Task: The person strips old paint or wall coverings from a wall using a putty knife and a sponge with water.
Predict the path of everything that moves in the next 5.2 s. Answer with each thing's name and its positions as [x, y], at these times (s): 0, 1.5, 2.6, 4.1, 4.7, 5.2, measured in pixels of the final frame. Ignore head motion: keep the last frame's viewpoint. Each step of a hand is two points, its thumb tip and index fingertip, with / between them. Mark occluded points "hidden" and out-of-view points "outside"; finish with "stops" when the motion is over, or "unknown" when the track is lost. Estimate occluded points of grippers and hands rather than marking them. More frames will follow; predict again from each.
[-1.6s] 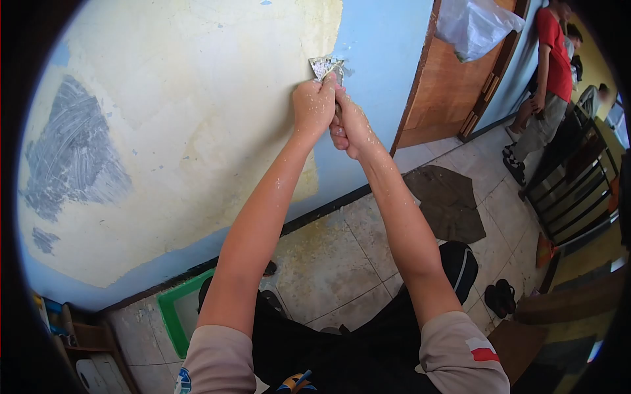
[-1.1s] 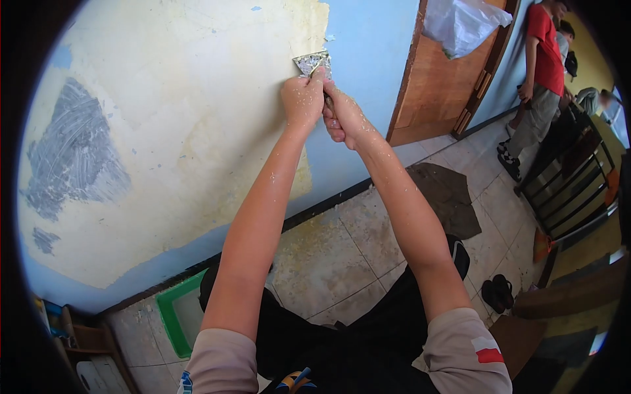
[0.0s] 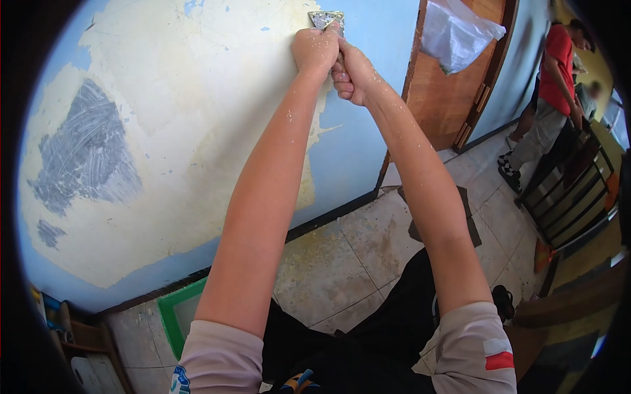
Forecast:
metal putty knife: [331, 31] [335, 18] [354, 204] [332, 143] [328, 154] [326, 151]
left hand: [338, 32]/[334, 48] [330, 6]/[326, 22] [288, 242]/[282, 233] [333, 150]/[332, 150] [326, 143]/[325, 153] [326, 143]/[326, 148]
right hand: [339, 38]/[346, 68] [330, 18]/[337, 42] [359, 210]/[369, 196] [339, 148]/[340, 174] [333, 156]/[335, 181] [331, 155]/[331, 177]

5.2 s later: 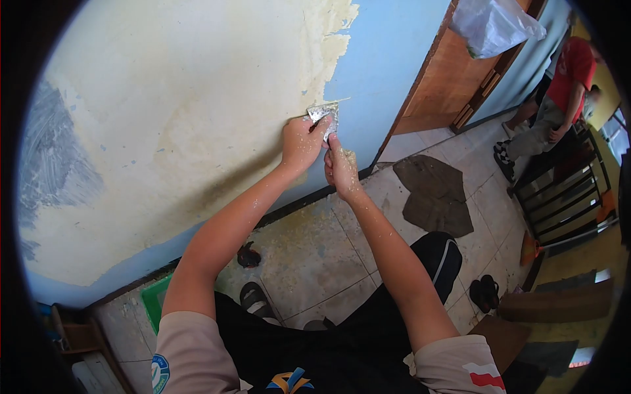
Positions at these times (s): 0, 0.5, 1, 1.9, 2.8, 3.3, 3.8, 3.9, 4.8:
metal putty knife: [328, 128] [331, 103] [323, 129] [324, 112] [317, 112] [322, 125] [322, 119] [324, 108] [322, 119]
left hand: [330, 119]/[328, 124] [329, 96]/[327, 107] [323, 119]/[320, 130] [323, 102]/[320, 120] [319, 99]/[314, 114] [322, 117]/[319, 127] [324, 108]/[319, 120] [324, 100]/[321, 114] [325, 108]/[319, 119]
right hand: [335, 133]/[333, 160] [337, 112]/[338, 143] [329, 134]/[327, 162] [330, 118]/[333, 151] [323, 113]/[325, 148] [327, 130]/[329, 161] [328, 120]/[332, 154] [330, 112]/[334, 147] [326, 120]/[331, 156]

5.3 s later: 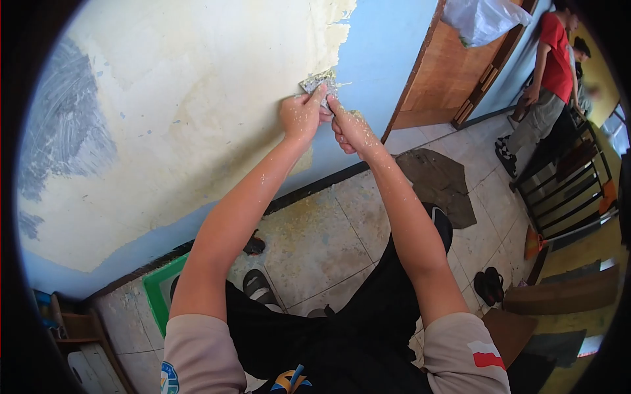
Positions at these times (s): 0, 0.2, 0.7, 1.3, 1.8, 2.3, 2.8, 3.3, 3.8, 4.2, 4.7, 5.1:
metal putty knife: [323, 95] [313, 100] [330, 181] [336, 227] [335, 188] [338, 85] [334, 83] [332, 89] [331, 97] [322, 88] [319, 91] [328, 91]
left hand: [324, 85]/[325, 103] [315, 129]/[316, 146] [268, 246]/[265, 237] [288, 228]/[285, 218] [289, 228]/[285, 219] [317, 97]/[313, 84] [320, 87]/[316, 82] [323, 92]/[316, 90] [320, 98]/[314, 94] [321, 90]/[313, 88] [320, 94]/[311, 91] [317, 96]/[309, 95]
right hand: [332, 95]/[347, 128] [321, 106]/[341, 137] [334, 187]/[354, 172] [340, 231]/[361, 219] [346, 195]/[355, 186] [358, 81]/[357, 77] [353, 73]/[354, 73] [347, 82]/[340, 82] [344, 87]/[341, 85] [349, 82]/[348, 82] [342, 85]/[336, 86] [323, 64]/[330, 84]

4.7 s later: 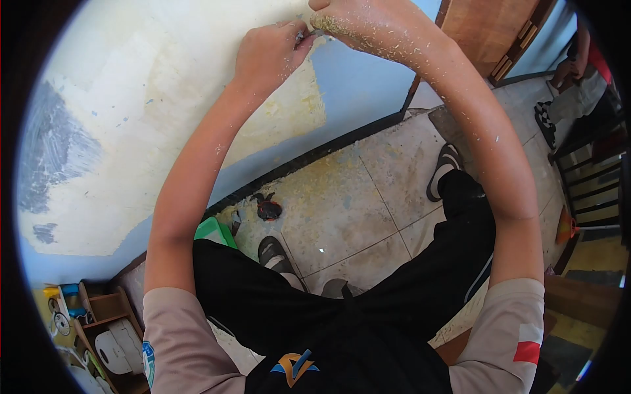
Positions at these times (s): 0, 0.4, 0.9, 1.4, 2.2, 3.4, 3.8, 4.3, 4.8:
metal putty knife: [310, 33] [319, 31] [318, 41] [318, 30] [316, 30] [307, 40] [308, 49] [302, 54] [306, 71]
left hand: [313, 37]/[303, 36] [311, 40]/[302, 40] [311, 49]/[301, 46] [310, 39]/[298, 35] [310, 40]/[297, 38] [305, 51]/[291, 54] [308, 58]/[293, 58] [304, 64]/[288, 63] [297, 81]/[295, 81]
right hand: [337, 21]/[330, 23] outside/[314, 19] outside/[320, 10] outside/[332, 6] outside/[339, 10] [327, 1]/[343, 40] [305, 4]/[326, 34] [305, 16]/[320, 47] [319, 39]/[326, 67]

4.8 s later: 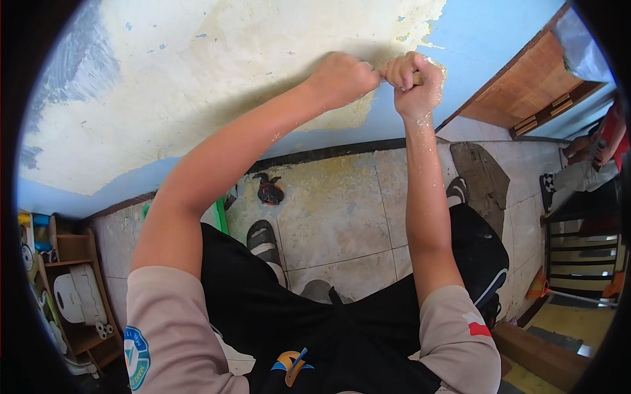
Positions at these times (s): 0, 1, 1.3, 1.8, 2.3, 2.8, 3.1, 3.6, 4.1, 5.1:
metal putty knife: [385, 74] [381, 144] [413, 123] [444, 60] [424, 71] [429, 69] [446, 46] [422, 70] [419, 67] [416, 67]
left hand: [365, 78]/[362, 77] [364, 122]/[364, 119] [424, 104]/[425, 82] [460, 64]/[433, 69] [428, 60]/[415, 72] [432, 53]/[423, 69] [445, 36]/[437, 52] [422, 55]/[413, 74] [420, 54]/[412, 71] [415, 52]/[404, 73]
right hand: [424, 54]/[414, 81] [385, 154]/[392, 149] [412, 135]/[403, 152] [448, 75]/[434, 105] [428, 81]/[415, 106] [429, 77]/[419, 107] [445, 56]/[437, 90] [422, 77]/[414, 106] [421, 75]/[417, 106] [420, 71]/[415, 106]

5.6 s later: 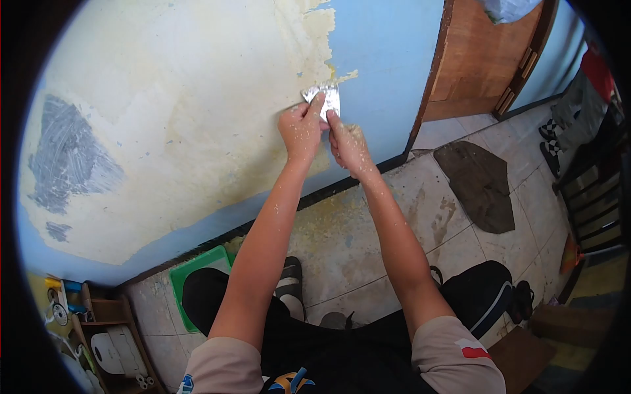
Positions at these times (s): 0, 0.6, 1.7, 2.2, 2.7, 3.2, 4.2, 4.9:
metal putty knife: [328, 107] [328, 99] [326, 96] [327, 104] [343, 105] [352, 101] stops
left hand: [321, 94]/[322, 115] [324, 87]/[323, 108] [325, 84]/[318, 108] [325, 90]/[320, 112] [339, 90]/[340, 106] [346, 91]/[348, 110] [342, 88]/[344, 107] [340, 90]/[345, 106]
right hand: [330, 109]/[337, 139] [332, 105]/[334, 139] [329, 101]/[327, 136] [331, 109]/[330, 143] [347, 107]/[352, 140] [355, 105]/[363, 137] stops

